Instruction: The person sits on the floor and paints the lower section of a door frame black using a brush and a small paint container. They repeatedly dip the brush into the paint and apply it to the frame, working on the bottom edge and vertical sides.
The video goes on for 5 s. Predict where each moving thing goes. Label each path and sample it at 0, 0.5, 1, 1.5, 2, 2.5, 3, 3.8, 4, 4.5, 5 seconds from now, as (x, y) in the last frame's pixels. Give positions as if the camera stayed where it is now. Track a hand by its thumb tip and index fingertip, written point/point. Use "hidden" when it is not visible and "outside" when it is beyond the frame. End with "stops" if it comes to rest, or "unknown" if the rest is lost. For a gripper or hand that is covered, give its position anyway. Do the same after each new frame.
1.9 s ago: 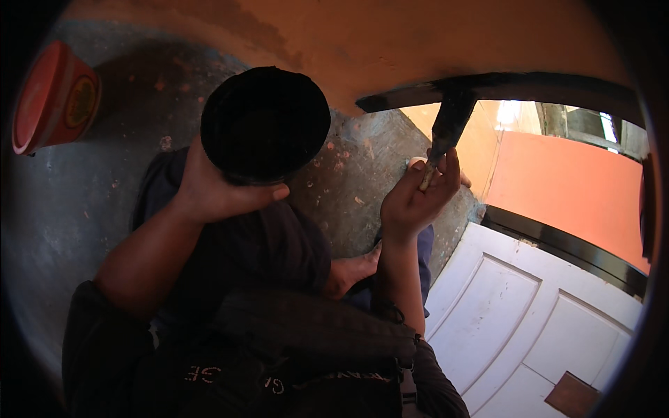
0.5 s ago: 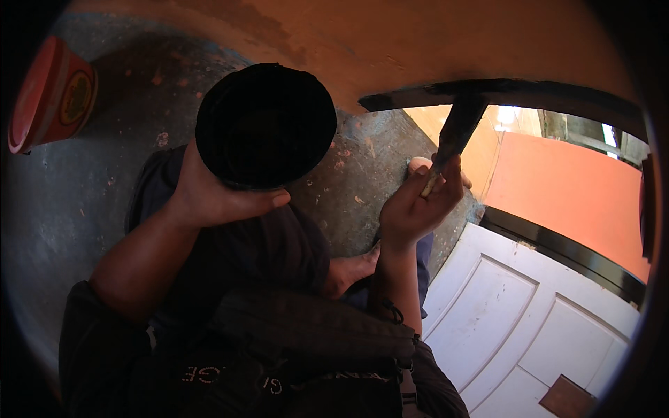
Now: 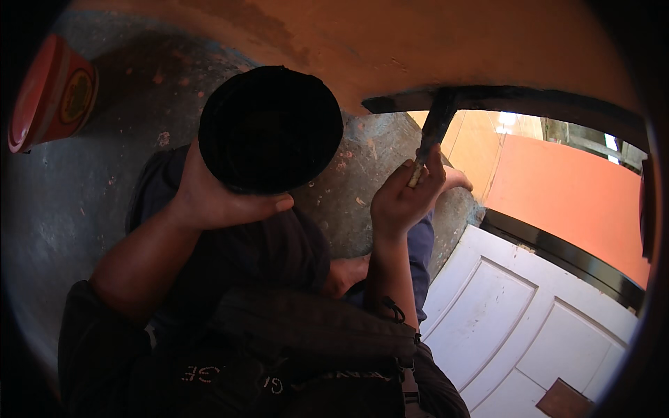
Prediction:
paintbrush with red-tipped handle: (431, 138) (420, 136) (416, 143) (432, 136) (415, 135) (408, 135) (398, 135) (426, 144) (412, 137) (395, 134) (384, 136)
right hand: (411, 163)/(435, 146) (402, 163)/(423, 145) (398, 173)/(419, 155) (410, 160)/(436, 144) (396, 160)/(417, 144) (391, 159)/(412, 142) (383, 159)/(402, 139) (404, 167)/(430, 151) (391, 161)/(416, 144) (379, 160)/(398, 140) (372, 163)/(387, 141)

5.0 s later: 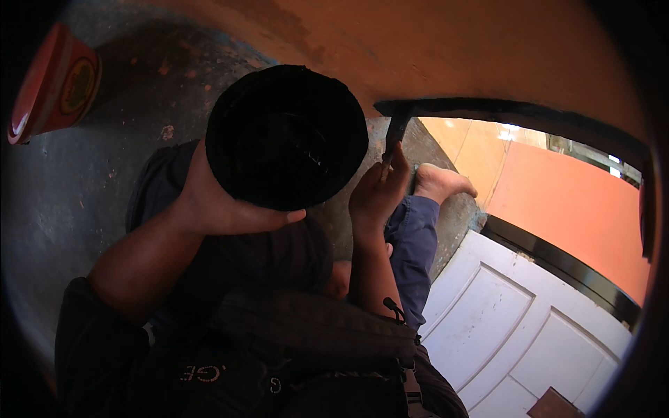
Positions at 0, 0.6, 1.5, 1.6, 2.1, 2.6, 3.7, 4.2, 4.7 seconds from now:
small black paint container: (286, 137) (288, 136) (288, 141) (287, 141) (287, 140) (289, 139) (286, 140) (276, 125) (275, 111)
paintbrush with red-tipped handle: (394, 140) (430, 148) (393, 138) (391, 138) (380, 137) (422, 151) (377, 134) (383, 183) (404, 247)
left hand: (292, 217)/(287, 130) (293, 218)/(286, 125) (291, 222)/(291, 135) (292, 224)/(291, 137) (291, 221)/(290, 133) (293, 222)/(290, 129) (290, 220)/(285, 130) (291, 197)/(288, 120) (289, 166)/(279, 102)
right hand: (380, 167)/(397, 145) (404, 175)/(431, 160) (378, 162)/(396, 142) (377, 162)/(394, 142) (367, 166)/(383, 144) (392, 177)/(419, 163) (363, 173)/(376, 149) (368, 217)/(393, 194) (379, 273)/(410, 253)

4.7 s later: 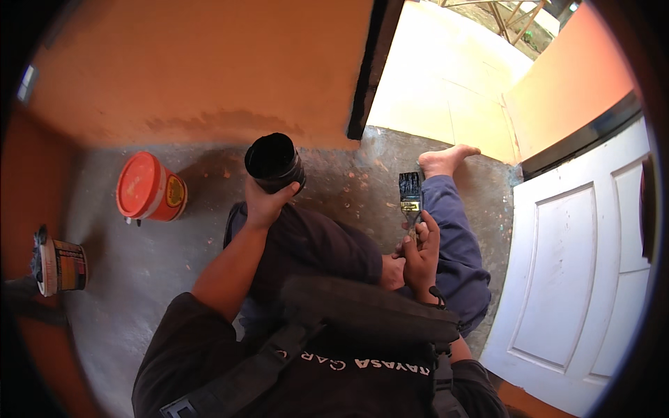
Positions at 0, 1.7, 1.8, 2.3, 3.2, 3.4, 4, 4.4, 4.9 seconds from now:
small black paint container: (275, 163) (351, 216) (347, 218) (340, 223) (340, 221) (341, 216) (342, 205) (336, 199) (325, 187)
paintbrush with red-tipped handle: (411, 209) (462, 255) (424, 240) (334, 226) (338, 222) (359, 200) (400, 165) (400, 169) (432, 95)
left hand: (293, 184)/(276, 160) (354, 248)/(335, 181) (351, 247)/(331, 181) (345, 249)/(328, 184) (346, 248)/(328, 181) (347, 247)/(324, 181) (349, 248)/(330, 182) (348, 240)/(330, 181) (339, 216)/(321, 175)
right hand: (405, 239)/(420, 212) (497, 289)/(517, 230) (430, 274)/(454, 231) (337, 239)/(333, 223) (346, 235)/(343, 220) (354, 213)/(357, 198) (434, 141)/(417, 143) (432, 159)/(418, 156) (427, 99)/(448, 95)

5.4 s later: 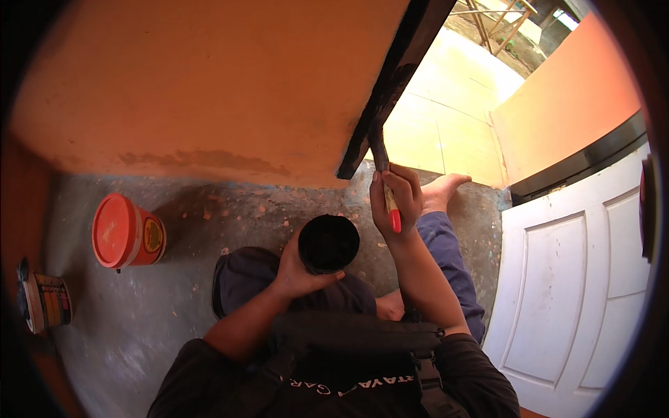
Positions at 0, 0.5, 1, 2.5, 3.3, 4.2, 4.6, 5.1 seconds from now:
paintbrush with red-tipped handle: (384, 172) (460, 105) (422, 135) (418, 133) (421, 165) (415, 155) (419, 164) (426, 154)
right hand: (376, 176)/(383, 175) (445, 88)/(460, 94) (411, 129)/(418, 131) (407, 121)/(412, 124) (409, 162)/(417, 163) (404, 157)/(414, 160) (408, 163)/(418, 168) (415, 153)/(429, 153)

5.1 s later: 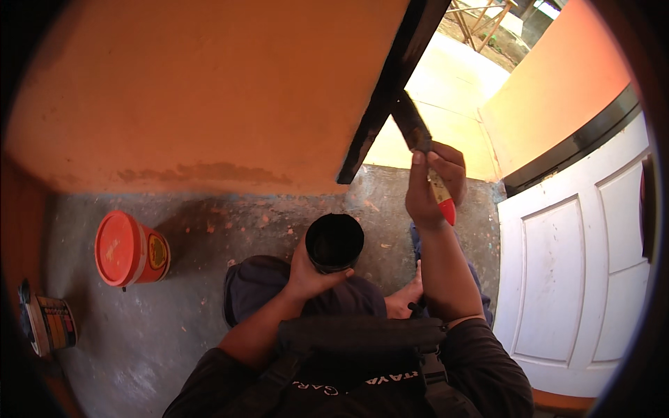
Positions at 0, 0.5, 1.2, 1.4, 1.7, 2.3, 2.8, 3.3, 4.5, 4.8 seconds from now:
paintbrush with red-tipped handle: (424, 154) (415, 145) (494, 60) (425, 114) (444, 112) (417, 124) (524, 5) (483, 50) outside (453, 94)
right hand: (414, 154)/(427, 152) (405, 142)/(414, 144) (473, 47)/(490, 56) (417, 109)/(423, 113) (431, 99)/(439, 101) (409, 126)/(415, 128) outside (456, 33)/(468, 43) outside (439, 83)/(448, 85)

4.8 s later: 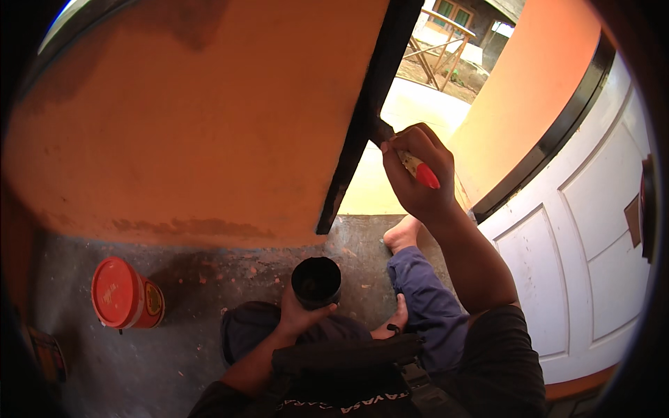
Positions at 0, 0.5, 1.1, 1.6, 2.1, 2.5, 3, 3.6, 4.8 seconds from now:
paintbrush with red-tipped handle: (399, 152) (468, 49) (424, 108) (397, 151) (482, 17) (387, 172) (443, 104) (383, 186) (419, 189)
right hand: (388, 144)/(395, 145) (441, 31)/(449, 33) (404, 95)/(412, 101) (385, 142)/(390, 143) (464, 1)/(472, 5) (378, 169)/(382, 168) (426, 96)/(439, 97) (373, 179)/(378, 181) (409, 183)/(424, 179)

